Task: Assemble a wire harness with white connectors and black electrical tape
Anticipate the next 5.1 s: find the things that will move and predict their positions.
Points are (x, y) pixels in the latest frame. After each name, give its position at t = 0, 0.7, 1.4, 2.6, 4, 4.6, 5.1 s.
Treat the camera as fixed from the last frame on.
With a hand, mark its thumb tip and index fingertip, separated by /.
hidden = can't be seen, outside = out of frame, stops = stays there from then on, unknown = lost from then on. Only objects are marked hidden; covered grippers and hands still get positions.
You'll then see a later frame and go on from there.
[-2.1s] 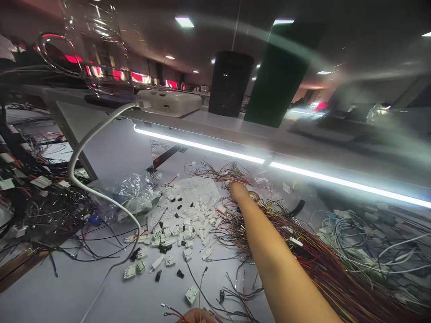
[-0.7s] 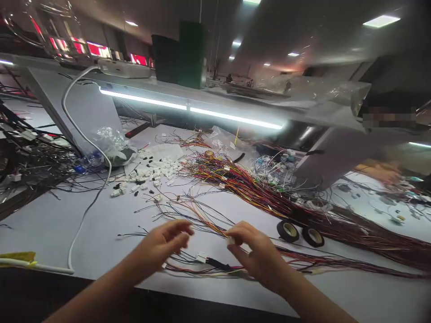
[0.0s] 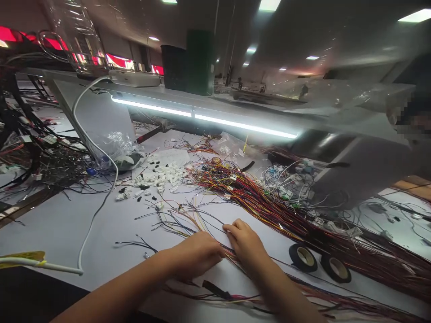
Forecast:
multicolored wire harness: (232, 258) (220, 242) (216, 247) (223, 259) (232, 256) (240, 258) (247, 260)
small white connector: hidden hidden (176, 202) (177, 217) hidden hidden (192, 206)
left hand: (224, 263)/(230, 269) (179, 203)/(181, 204) (176, 195)/(177, 200) (180, 212)/(184, 213) (197, 232)/(201, 230) unknown
right hand: (232, 232)/(225, 229) (226, 245)/(228, 240) (217, 291)/(207, 279) (192, 293)/(193, 304) (203, 293)/(204, 296) unknown

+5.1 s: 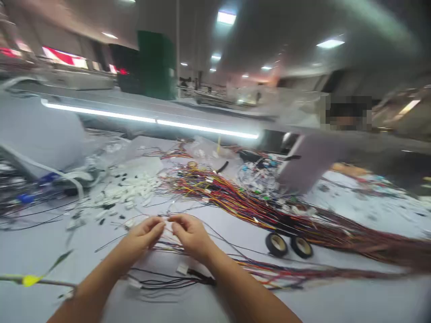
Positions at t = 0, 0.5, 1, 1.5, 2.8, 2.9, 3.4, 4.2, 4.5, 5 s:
multicolored wire harness: (226, 265) (212, 259) (216, 260) (218, 263) (222, 261) (222, 259) (219, 259) (215, 259) (215, 258) (220, 259)
small white connector: (165, 220) (169, 229) (167, 229) (167, 234) (169, 229) (168, 228) (169, 228) (170, 233) (171, 234) (170, 230)
left hand: (165, 225)/(165, 231) (167, 228)/(169, 230) (166, 223)/(169, 227) (166, 221)/(167, 238) (169, 230)/(172, 229) (169, 229)/(172, 230) (171, 229)/(173, 229) (169, 232)/(171, 237) (171, 232)/(172, 236) (168, 230)/(169, 226)
right hand: (171, 227)/(164, 222) (173, 232)/(172, 237) (178, 230)/(178, 235) (175, 238)/(174, 242) (176, 234)/(175, 236) (176, 234)/(176, 237) (176, 231)/(173, 236) (176, 236)/(170, 238) (176, 233)/(175, 239) (178, 230)/(178, 235)

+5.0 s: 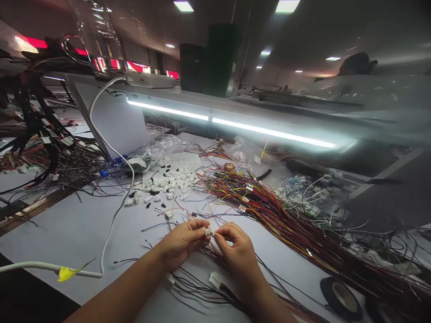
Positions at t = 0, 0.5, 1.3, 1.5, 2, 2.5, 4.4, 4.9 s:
multicolored wire harness: (266, 289) (269, 292) (267, 293) (268, 294) (274, 300) (280, 301) (308, 302) (308, 302)
long white connector with gray wires: hidden hidden hidden hidden hidden hidden (392, 257) (385, 290)
left hand: (208, 232)/(208, 227) (212, 233)/(211, 230) (212, 235)/(211, 233) stops
right hand: (217, 234)/(217, 240) (218, 236)/(217, 242) (215, 237)/(213, 243) (214, 238)/(212, 243) (214, 236)/(210, 239) (214, 240)/(214, 243) outside outside

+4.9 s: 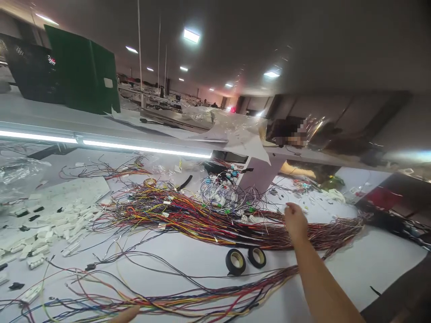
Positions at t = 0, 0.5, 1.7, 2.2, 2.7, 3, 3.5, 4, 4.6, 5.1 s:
multicolored wire harness: (189, 301) (189, 301) (189, 301) (189, 301) (189, 301) (189, 301) (189, 301) outside outside outside
small white connector: hidden hidden hidden hidden hidden hidden hidden (99, 316) (108, 285) (107, 286)
long white connector with gray wires: (249, 245) (229, 308) (254, 265) (241, 304) outside (263, 300) (241, 301) (234, 308) (239, 290) (239, 290)
right hand: (286, 211)/(283, 206) (244, 320)/(241, 301) (269, 224)/(270, 223) (274, 205)/(276, 209) outside (262, 295)/(260, 298) outside outside/(93, 322) (116, 288)/(120, 294) (118, 291)/(121, 299)

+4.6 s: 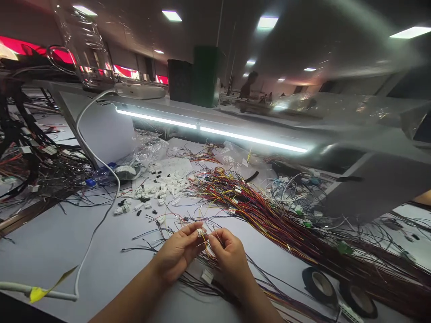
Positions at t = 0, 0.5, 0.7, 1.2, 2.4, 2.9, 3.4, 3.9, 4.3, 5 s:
multicolored wire harness: (257, 287) (256, 290) (257, 292) (259, 293) (259, 292) (260, 291) (262, 294) (269, 296) (220, 268) (220, 268)
small white connector: (203, 231) (201, 232) (201, 232) (205, 236) (199, 232) (204, 236) (208, 239) (205, 245) hidden hidden
left hand: (200, 233)/(201, 225) (201, 236)/(200, 226) (200, 235)/(201, 226) (202, 237)/(202, 232) (199, 233)/(197, 227) (204, 238)/(202, 232) (208, 242)/(207, 236) (203, 244)/(206, 240) (196, 296)/(211, 304) unknown
right hand: (209, 236)/(210, 242) (209, 239)/(209, 246) (210, 240)/(210, 247) (213, 241)/(212, 247) (214, 238)/(210, 231) (214, 243)/(212, 250) (214, 246)/(213, 254) (211, 249)/(210, 259) (226, 229)/(225, 227) (193, 186)/(196, 182)

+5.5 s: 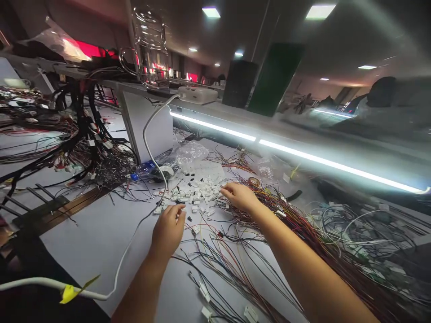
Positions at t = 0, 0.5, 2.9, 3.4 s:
small white connector: hidden (176, 212) (215, 315) (216, 231)
left hand: (184, 213)/(186, 208) (174, 216)/(178, 211) outside (215, 233)/(217, 236)
right hand: (226, 192)/(226, 191) (237, 199)/(240, 200) outside/(209, 311) (252, 254)/(251, 258)

